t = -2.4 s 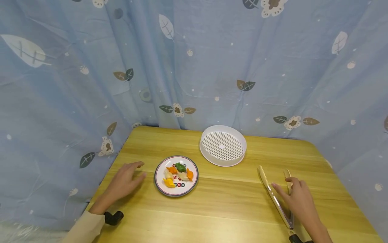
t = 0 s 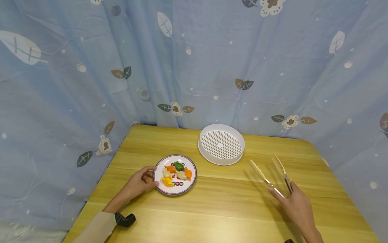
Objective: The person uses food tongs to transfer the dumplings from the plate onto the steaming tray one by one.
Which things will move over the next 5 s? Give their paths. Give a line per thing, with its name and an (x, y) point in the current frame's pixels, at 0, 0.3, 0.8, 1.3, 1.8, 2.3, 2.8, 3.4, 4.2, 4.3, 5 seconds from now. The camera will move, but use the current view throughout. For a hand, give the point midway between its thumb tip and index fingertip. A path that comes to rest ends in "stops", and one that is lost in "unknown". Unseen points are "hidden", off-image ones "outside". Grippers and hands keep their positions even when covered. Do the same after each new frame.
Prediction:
metal tongs with cream tips: (278, 182) (272, 178) (261, 177) (253, 177) (245, 178) (236, 180) (224, 184) (214, 184) (211, 181) (209, 180) (208, 179)
right hand: (277, 190) (272, 187) (263, 182) (252, 185) (245, 186) (235, 188) (224, 187) (216, 188) (211, 185) stops

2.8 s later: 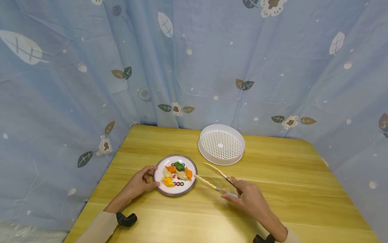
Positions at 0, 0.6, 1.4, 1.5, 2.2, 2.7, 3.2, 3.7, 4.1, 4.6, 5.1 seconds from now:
metal tongs with cream tips: (225, 184) (215, 185) (212, 181) (210, 180) (208, 179) (210, 178) (213, 175) (216, 171) (220, 165) (226, 159) (230, 154)
orange dumpling: (189, 173) (189, 173) (189, 173) (188, 170) (188, 170) (189, 167) (192, 162) (194, 158) (199, 151) (206, 143) (212, 139)
right hand: (225, 187) (216, 188) (212, 185) (211, 185) (209, 184) (211, 183) (215, 181) (217, 175) (221, 169) (226, 162) (230, 156)

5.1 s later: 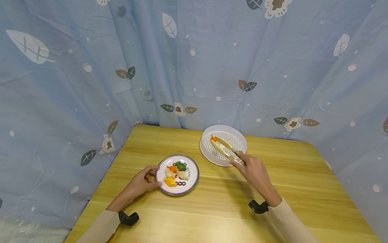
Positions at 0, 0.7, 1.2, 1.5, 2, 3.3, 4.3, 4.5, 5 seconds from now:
metal tongs with cream tips: (232, 155) (236, 147) (236, 144) (235, 143) (235, 143) (235, 146) (223, 161) (220, 166) (212, 174)
orange dumpling: (214, 139) (222, 134) (223, 132) (223, 132) (224, 133) stops
right hand: (232, 157) (237, 150) (237, 147) (237, 146) (237, 145) (236, 149) (224, 165) (220, 169) (214, 178)

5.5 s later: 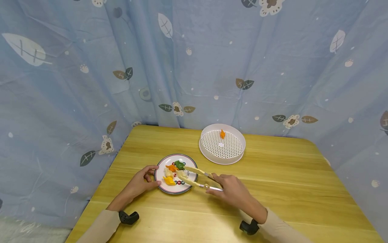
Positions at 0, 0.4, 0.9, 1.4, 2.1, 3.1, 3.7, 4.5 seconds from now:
metal tongs with cream tips: (205, 181) (204, 181) (202, 181) (201, 180) (205, 177) (214, 168) (220, 161) (225, 154)
white dumpling: (182, 173) (182, 173) (182, 174) (182, 173) (183, 168) (192, 157) (200, 149) (208, 142)
right hand: (206, 184) (205, 184) (203, 183) (202, 184) (205, 181) (215, 171) (221, 164) (226, 157)

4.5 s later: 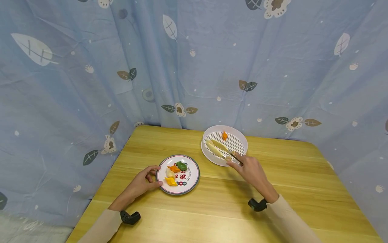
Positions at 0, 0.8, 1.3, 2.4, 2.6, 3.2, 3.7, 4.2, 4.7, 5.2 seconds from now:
metal tongs with cream tips: (227, 156) (231, 147) (230, 145) (228, 142) (228, 143) (223, 147) (216, 155) (209, 163) (204, 169) (202, 171)
white dumpling: (210, 143) (217, 137) stops
right hand: (229, 158) (232, 150) (230, 147) (230, 145) (230, 145) (223, 150) (217, 158) (209, 166) (204, 174) (203, 175)

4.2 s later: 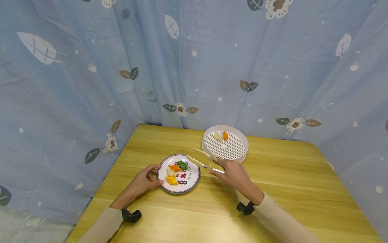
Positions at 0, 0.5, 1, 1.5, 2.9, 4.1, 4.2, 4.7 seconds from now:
metal tongs with cream tips: (210, 163) (205, 168) (202, 171) (202, 172) (203, 170) (214, 162) (215, 162) (222, 157)
green dumpling: (182, 165) (182, 165) (182, 165) (182, 165) (184, 160) (195, 150) (196, 149) (205, 143)
right hand: (210, 166) (205, 173) (204, 174) (202, 176) (203, 175) (214, 167) (215, 165) (222, 159)

